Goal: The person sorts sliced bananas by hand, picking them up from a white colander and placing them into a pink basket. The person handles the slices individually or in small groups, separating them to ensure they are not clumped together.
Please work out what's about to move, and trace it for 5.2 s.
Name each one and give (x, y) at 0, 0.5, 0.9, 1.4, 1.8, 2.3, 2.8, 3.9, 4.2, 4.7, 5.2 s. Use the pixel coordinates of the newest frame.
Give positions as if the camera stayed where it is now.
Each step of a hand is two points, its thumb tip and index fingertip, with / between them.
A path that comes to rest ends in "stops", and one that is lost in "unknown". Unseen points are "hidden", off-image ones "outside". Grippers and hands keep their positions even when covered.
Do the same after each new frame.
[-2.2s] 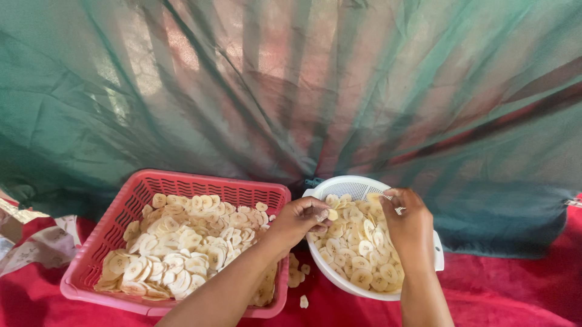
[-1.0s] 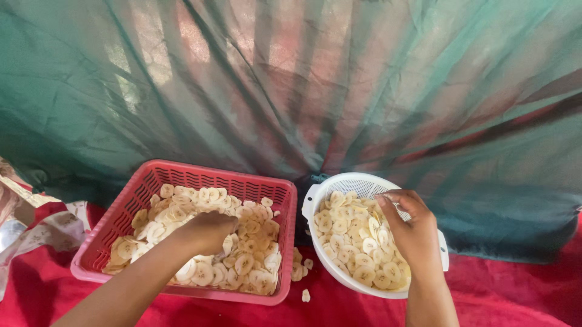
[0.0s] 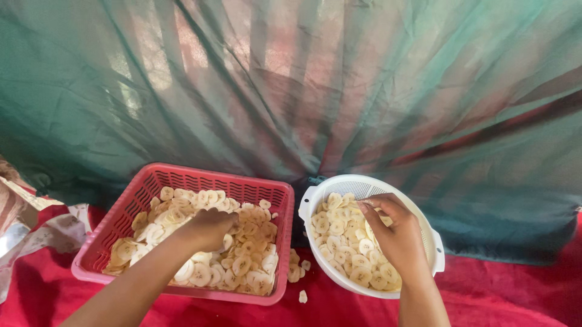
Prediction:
bunch of banana slices: (221, 226) (219, 223) (231, 199) (244, 222) (293, 212) (327, 206) (327, 208) (327, 215) (329, 210) stops
left hand: (220, 244)/(231, 224) (219, 229)/(232, 209) (228, 193)/(239, 181) (248, 215)/(254, 202) (289, 200)/(294, 199) (321, 203)/(333, 190) (322, 204)/(333, 194) (325, 208)/(333, 202) (320, 204)/(332, 198) (333, 215)/(341, 201) (323, 200)/(336, 194)
right hand: (364, 208)/(363, 200) (363, 211)/(363, 203) (360, 212)/(360, 205) (320, 229)/(320, 221) (318, 227)/(312, 209) (335, 211)/(334, 200) (333, 213)/(332, 200) (338, 215)/(339, 197) (347, 209)/(349, 192) (338, 209)/(344, 195) (361, 201)/(361, 192)

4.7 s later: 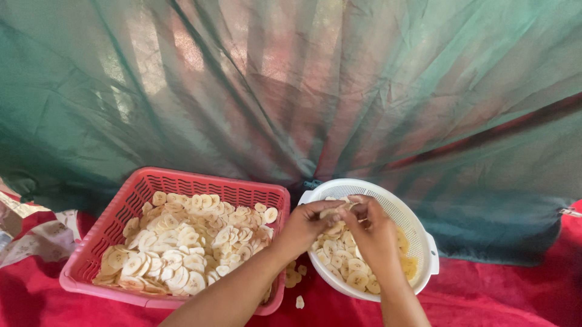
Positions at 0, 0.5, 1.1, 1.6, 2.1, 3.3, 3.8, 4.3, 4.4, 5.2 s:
bunch of banana slices: (336, 214) (335, 211) (332, 218) (333, 214) (335, 224) (325, 213) (327, 210) (327, 215) (322, 215) (332, 210)
left hand: (338, 218)/(346, 204) (328, 204)/(340, 197) (332, 210)/(340, 201) (330, 208)/(336, 201) (336, 216)/(343, 208) (320, 208)/(329, 195) (330, 205)/(329, 201) (324, 204)/(333, 196) (316, 205)/(325, 190) (329, 214)/(332, 192)
right hand: (344, 213)/(349, 198) (367, 205)/(367, 196) (341, 218)/(343, 206) (387, 201)/(388, 194) (347, 212)/(347, 203) (369, 205)/(363, 199) (358, 206)/(357, 198) (354, 212)/(350, 200) (362, 209)/(358, 197) (374, 202)/(374, 194)

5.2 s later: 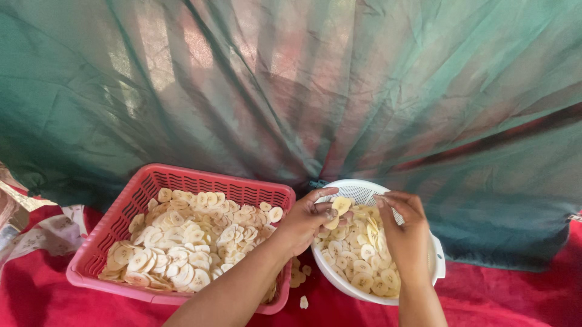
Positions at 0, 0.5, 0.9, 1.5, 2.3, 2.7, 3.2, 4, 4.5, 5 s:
bunch of banana slices: hidden hidden hidden hidden hidden hidden (316, 210) (323, 229) (321, 229) (327, 237)
left hand: (333, 214)/(336, 192) (319, 212)/(329, 188) (328, 218)/(330, 181) (329, 221)/(328, 179) (271, 242)/(266, 225) (237, 223)/(245, 214) (320, 199)/(329, 199) (324, 223)/(331, 221) (317, 211)/(332, 215) (328, 232)/(337, 210)
right hand: (380, 203)/(380, 195) (376, 206)/(378, 198) (337, 225)/(336, 212) (381, 202)/(382, 196) (401, 205)/(399, 199) (395, 208)/(394, 201) (347, 219)/(345, 204) (367, 210)/(368, 203) (383, 203)/(387, 205) (338, 228)/(339, 219)

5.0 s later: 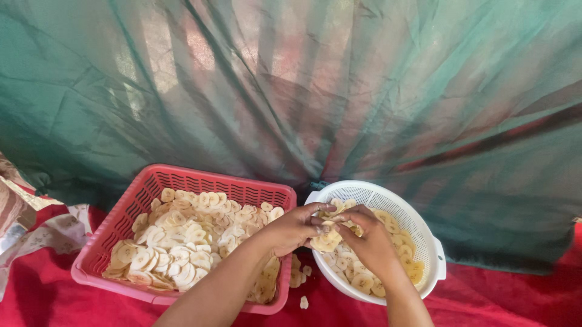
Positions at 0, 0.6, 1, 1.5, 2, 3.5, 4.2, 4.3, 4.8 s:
left hand: (327, 232)/(336, 210) (327, 226)/(333, 216) (323, 217)/(330, 210) (323, 227)/(331, 205) (311, 208)/(326, 195) (327, 221)/(333, 214) (329, 227)/(331, 222) (325, 228)/(332, 218) (320, 231)/(327, 196)
right hand: (336, 228)/(337, 220) (362, 214)/(360, 204) (368, 207)/(368, 203) (338, 229)/(338, 222) (353, 220)/(356, 209) (343, 223)/(347, 219) (338, 228)/(337, 213) (345, 222)/(342, 214) (354, 220)/(354, 212)

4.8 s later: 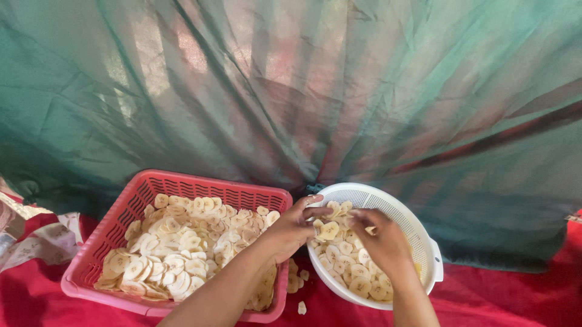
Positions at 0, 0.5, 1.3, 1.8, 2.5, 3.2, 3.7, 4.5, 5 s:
bunch of banana slices: (326, 230) (330, 227) (330, 226) (332, 225) (330, 216) (329, 223) hidden hidden hidden
left hand: (317, 234)/(323, 199) (319, 230)/(321, 196) (320, 228)/(320, 195) (323, 226)/(326, 218) (322, 216)/(322, 204) (330, 232)/(328, 209) (330, 241)/(342, 213) (261, 239)/(248, 208) (265, 243)/(259, 218)
right hand: (350, 223)/(351, 214) (365, 221)/(370, 218) (361, 220)/(357, 213) (357, 223)/(358, 215) (348, 228)/(348, 225) (359, 220)/(364, 212) (361, 216)/(364, 208) (371, 212)/(371, 203) (368, 213)/(367, 205)

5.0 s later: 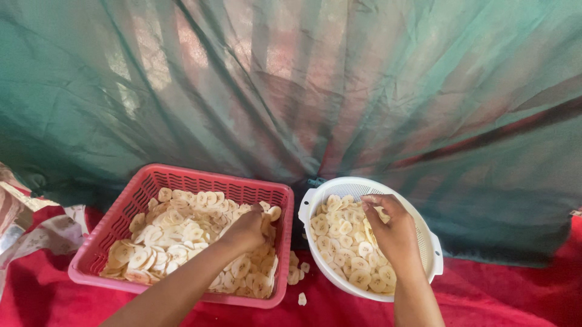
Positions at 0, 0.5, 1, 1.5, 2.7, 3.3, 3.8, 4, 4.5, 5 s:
large bunch of banana slices: hidden hidden (268, 226) (231, 210) (313, 192) (316, 199) (319, 202) (323, 206) (323, 207) (325, 211)
left hand: (264, 235)/(259, 211) (265, 246)/(271, 223) (269, 251)/(260, 233) (227, 223)/(229, 210) (314, 206)/(319, 180) (316, 212)/(319, 183) (317, 212)/(321, 183) (319, 215)/(323, 187) (319, 217)/(325, 187) (332, 224)/(334, 196)
right hand: (365, 206)/(364, 198) (363, 207)/(363, 198) (363, 208)/(362, 199) (356, 212)/(356, 203) (317, 230)/(318, 208) (339, 213)/(337, 209) (363, 200)/(360, 195) (348, 208)/(352, 198) (363, 200)/(361, 198) (345, 208)/(345, 204)

